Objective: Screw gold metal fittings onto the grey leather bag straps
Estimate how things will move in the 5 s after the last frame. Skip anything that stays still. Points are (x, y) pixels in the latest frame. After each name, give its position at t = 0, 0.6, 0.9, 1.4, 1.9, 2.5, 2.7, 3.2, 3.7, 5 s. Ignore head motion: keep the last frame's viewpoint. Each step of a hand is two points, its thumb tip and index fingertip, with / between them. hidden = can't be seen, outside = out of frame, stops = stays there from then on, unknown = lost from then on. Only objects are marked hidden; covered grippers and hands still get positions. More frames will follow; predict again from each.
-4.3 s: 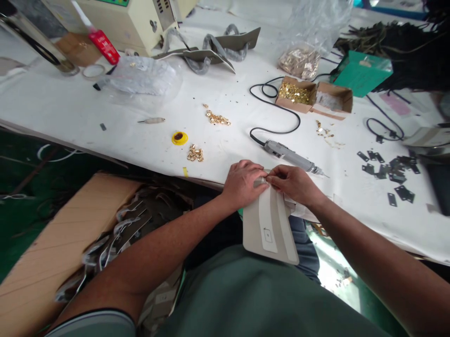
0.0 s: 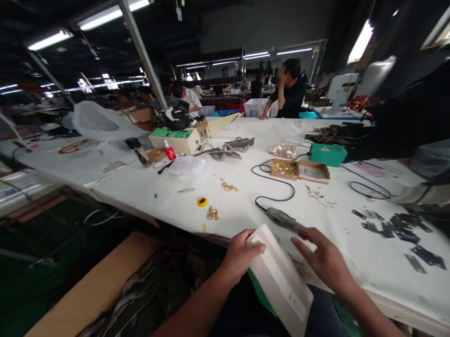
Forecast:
grey leather panel with handle: (278, 279) (264, 277) (225, 259) (198, 253) (202, 251) (205, 249) (204, 250) (204, 250) (232, 247) (271, 270)
small gold metal fitting: hidden hidden hidden (218, 217) (227, 222) (227, 219) (226, 219) (219, 237) (237, 246) hidden
left hand: (265, 247)/(261, 235) (242, 288)/(221, 247) (232, 273)/(231, 249) (197, 258)/(202, 255) (202, 254)/(204, 251) (204, 255)/(206, 250) (204, 255)/(205, 250) (205, 255)/(207, 251) (235, 256)/(235, 250) (281, 276)/(271, 236)
right hand: (297, 241)/(296, 232) (270, 249)/(273, 239) (235, 229)/(236, 228) (220, 220)/(222, 221) (223, 223)/(225, 223) (222, 220)/(227, 221) (223, 219)/(225, 220) (222, 234)/(224, 243) (242, 249)/(241, 254) (272, 238)/(266, 244)

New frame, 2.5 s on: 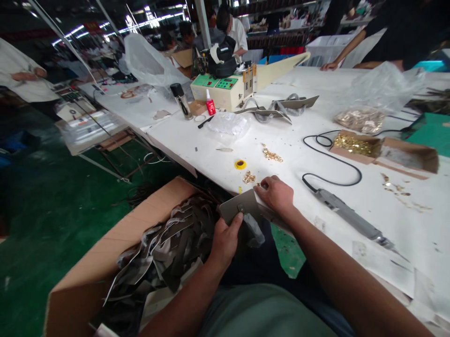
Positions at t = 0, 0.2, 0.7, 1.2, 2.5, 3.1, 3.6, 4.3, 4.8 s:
grey leather panel with handle: (240, 208) (239, 208) (241, 208) (274, 216) (318, 253) (320, 251) (309, 254) (311, 255) (306, 246)
small gold metal fitting: (263, 185) (262, 185) (261, 203) (281, 218) hidden hidden hidden hidden hidden
left hand: (241, 213)/(240, 208) (240, 213)/(239, 208) (243, 214)/(243, 210) (276, 226)/(276, 219) (329, 262)/(327, 220) (326, 216)/(318, 207) (310, 218)/(310, 213) (309, 219)/(309, 216) (309, 217)/(308, 188)
right hand: (258, 185)/(263, 187) (260, 184)/(260, 186) (265, 200)/(264, 209) (288, 223)/(285, 226) (331, 223)/(315, 225) (333, 214)/(329, 217) (318, 216)/(325, 224) (317, 218)/(323, 225) (318, 218)/(318, 211)

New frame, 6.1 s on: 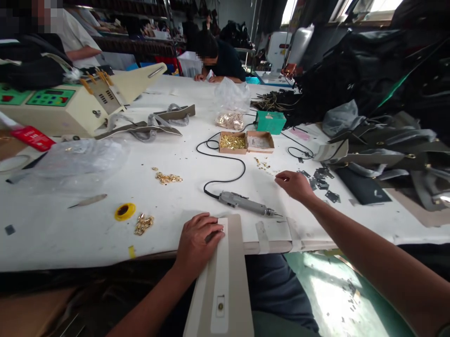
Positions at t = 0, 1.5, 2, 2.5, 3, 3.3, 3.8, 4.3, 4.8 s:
grey leather panel with handle: (224, 281) (222, 278) (229, 232) (223, 263) (224, 266) (228, 246) (227, 231) (227, 232) (227, 240)
left hand: (219, 231)/(223, 229) (219, 230)/(223, 229) (227, 244)/(225, 234) (221, 237)/(223, 234) (218, 232)/(221, 230) (216, 235)/(220, 233) (220, 237)/(219, 232) (214, 236)/(218, 232) (214, 236)/(219, 233)
right hand: (278, 181)/(276, 180) (299, 193)/(298, 193) unknown

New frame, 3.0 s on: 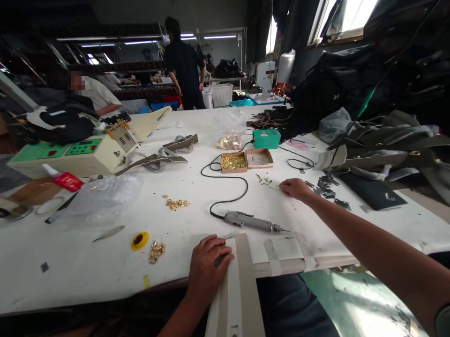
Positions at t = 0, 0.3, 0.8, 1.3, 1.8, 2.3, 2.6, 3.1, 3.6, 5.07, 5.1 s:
grey leather panel with handle: (236, 290) (239, 267) (236, 251) (237, 252) (237, 261) (242, 312) (242, 316) (243, 311) (243, 309) (244, 300) (244, 300)
right hand: (281, 187)/(280, 190) (280, 189)/(279, 193) (278, 190)/(281, 195) (281, 187)/(279, 191) (280, 186)/(281, 191) (238, 247)/(243, 251) (234, 252)/(237, 256) (236, 250)/(238, 252) (233, 249)/(235, 251) (251, 224)/(253, 219) (251, 220)/(252, 218)

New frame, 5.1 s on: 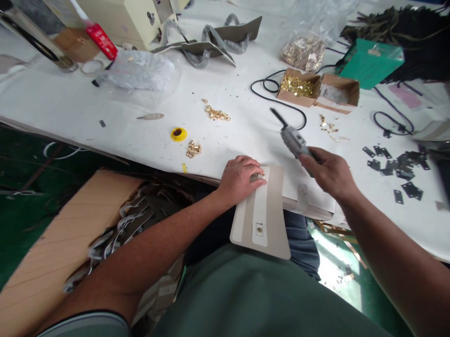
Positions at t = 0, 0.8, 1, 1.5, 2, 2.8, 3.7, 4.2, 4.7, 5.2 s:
grey leather panel with handle: (261, 212) (261, 216) (261, 216) (261, 215) (261, 214) (258, 207) (255, 228) (268, 208) (266, 208) (268, 210)
grey electric screwdriver: (302, 152) (308, 122) (306, 123) (305, 134) (304, 136) (302, 148) (316, 163) stops
small gold metal fitting: hidden hidden hidden hidden hidden hidden (270, 197) (278, 195) (277, 188) (280, 188)
left hand: (264, 181)/(263, 174) (266, 181)/(264, 174) (266, 181)/(264, 174) (265, 181)/(263, 174) (266, 181)/(263, 175) (262, 181)/(258, 178) (255, 204)/(257, 193) (269, 206)/(269, 201) (262, 195)/(264, 193) (264, 196)/(267, 189)
right hand: (303, 156)/(301, 155) (277, 130)/(279, 143) (274, 132)/(276, 148) (264, 149)/(275, 162) (264, 149)/(272, 161) (300, 156)/(306, 148) (275, 211)/(274, 202) (278, 200)/(281, 200) (282, 198)/(278, 194) (284, 195)/(281, 196)

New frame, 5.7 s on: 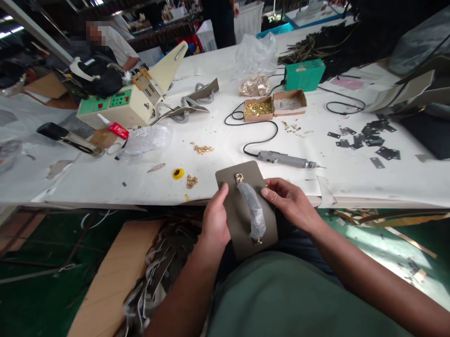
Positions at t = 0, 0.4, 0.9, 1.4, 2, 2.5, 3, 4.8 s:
grey leather panel with handle: (246, 209) (254, 194) (238, 185) (247, 192) (240, 192) (252, 198) (251, 194) hidden
small gold metal fitting: (239, 177) (242, 162) (223, 159) (235, 168) (228, 170) hidden hidden hidden
left hand: (227, 182)/(238, 180) (247, 192)/(252, 187) (238, 190)/(241, 188) (244, 194)/(246, 201) (239, 196)/(239, 213) (258, 212)/(258, 207) (265, 215)/(267, 214) unknown
right hand: (262, 189)/(263, 187) (270, 179)/(272, 171) (255, 211)/(257, 207) (257, 221)/(256, 217) (252, 218)/(256, 216) (255, 210)/(261, 211) (258, 211)/(261, 211) unknown

